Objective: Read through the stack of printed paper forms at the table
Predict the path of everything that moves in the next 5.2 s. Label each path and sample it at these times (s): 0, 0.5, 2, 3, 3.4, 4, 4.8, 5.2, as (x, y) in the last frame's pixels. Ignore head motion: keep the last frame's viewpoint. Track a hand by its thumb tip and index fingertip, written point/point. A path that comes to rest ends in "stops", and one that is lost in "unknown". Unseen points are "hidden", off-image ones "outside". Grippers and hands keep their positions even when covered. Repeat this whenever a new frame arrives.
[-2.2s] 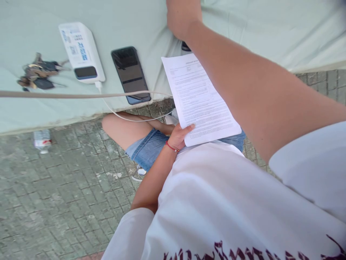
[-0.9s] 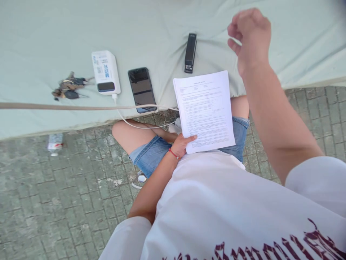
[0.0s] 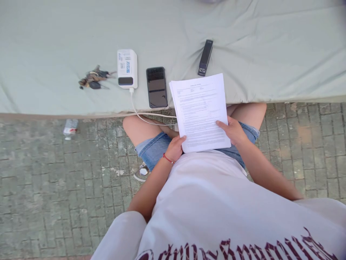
stack of printed paper forms: (201, 113) (213, 114) (228, 108) (216, 112) (212, 112) (209, 114) stops
left hand: (188, 135)/(191, 133) (187, 131)/(192, 130) (185, 129)/(188, 130) (187, 130)/(192, 130) (189, 131)/(193, 129) (187, 130)/(193, 130) (184, 128)/(191, 129) (183, 127)/(190, 129)
right hand: (216, 121)/(216, 117) (226, 123)/(226, 119) (247, 118)/(249, 110) (230, 120)/(232, 113) (228, 121)/(228, 114) (230, 121)/(233, 119) (226, 122)/(228, 122) (226, 122)/(228, 123)

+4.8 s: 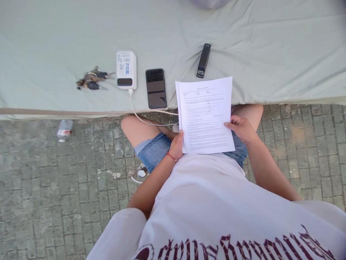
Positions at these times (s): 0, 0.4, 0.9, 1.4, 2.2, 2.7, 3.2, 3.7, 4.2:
left hand: (183, 128)/(189, 130) (182, 128)/(188, 130) (182, 128)/(188, 130) (182, 130)/(190, 130) (186, 131)/(191, 131) (186, 131)/(192, 131) (188, 128)/(194, 128) (194, 124)/(197, 124) (190, 119)/(192, 125)
right hand: (224, 123)/(226, 123) (224, 123)/(226, 124) (226, 119)/(229, 120) (224, 120)/(226, 122) (221, 120)/(223, 121) (221, 121)/(223, 122) (228, 114)/(224, 117) (230, 120)/(226, 124) (231, 124)/(228, 126)

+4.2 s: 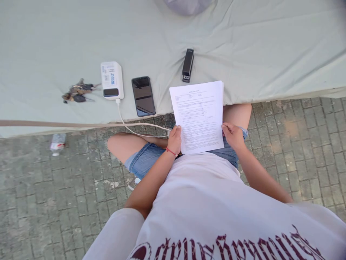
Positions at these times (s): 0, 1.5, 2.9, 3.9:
stack of printed paper forms: (198, 118) (208, 122) (205, 124) (201, 124)
left hand: (180, 123)/(184, 129) (187, 126)/(191, 125) (183, 121)/(183, 125) (177, 121)/(180, 126)
right hand: (221, 125)/(219, 127) (242, 106)/(235, 99) (227, 115)/(226, 124) (194, 65)/(195, 60)

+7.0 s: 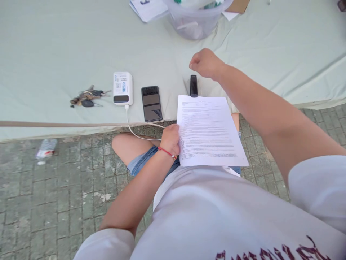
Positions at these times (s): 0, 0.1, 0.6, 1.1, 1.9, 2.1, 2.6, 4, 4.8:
stack of printed paper forms: (208, 131) (209, 133) (211, 139) (209, 139) (212, 141) (210, 139) (209, 138) stops
left hand: (181, 127)/(179, 131) (180, 128)/(179, 132) (185, 133)/(186, 139) (186, 131)/(187, 136) (192, 128)/(191, 137) (187, 129)/(188, 137) (185, 127)/(186, 135) (187, 125)/(187, 134) (188, 124)/(189, 133)
right hand: (184, 68)/(186, 70) (187, 74)/(189, 77) (197, 114)/(188, 111) (193, 120)/(184, 114) (197, 106)/(193, 107) (195, 103)/(192, 106) (202, 99)/(199, 103) (178, 82)/(176, 79) (181, 81)/(179, 80)

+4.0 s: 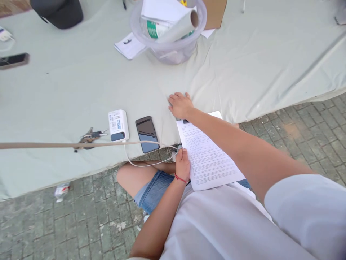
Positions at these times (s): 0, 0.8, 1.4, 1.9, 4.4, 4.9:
left hand: (185, 147)/(187, 155) (186, 147)/(189, 155) (195, 155)/(194, 150) (199, 165)/(203, 163) unknown

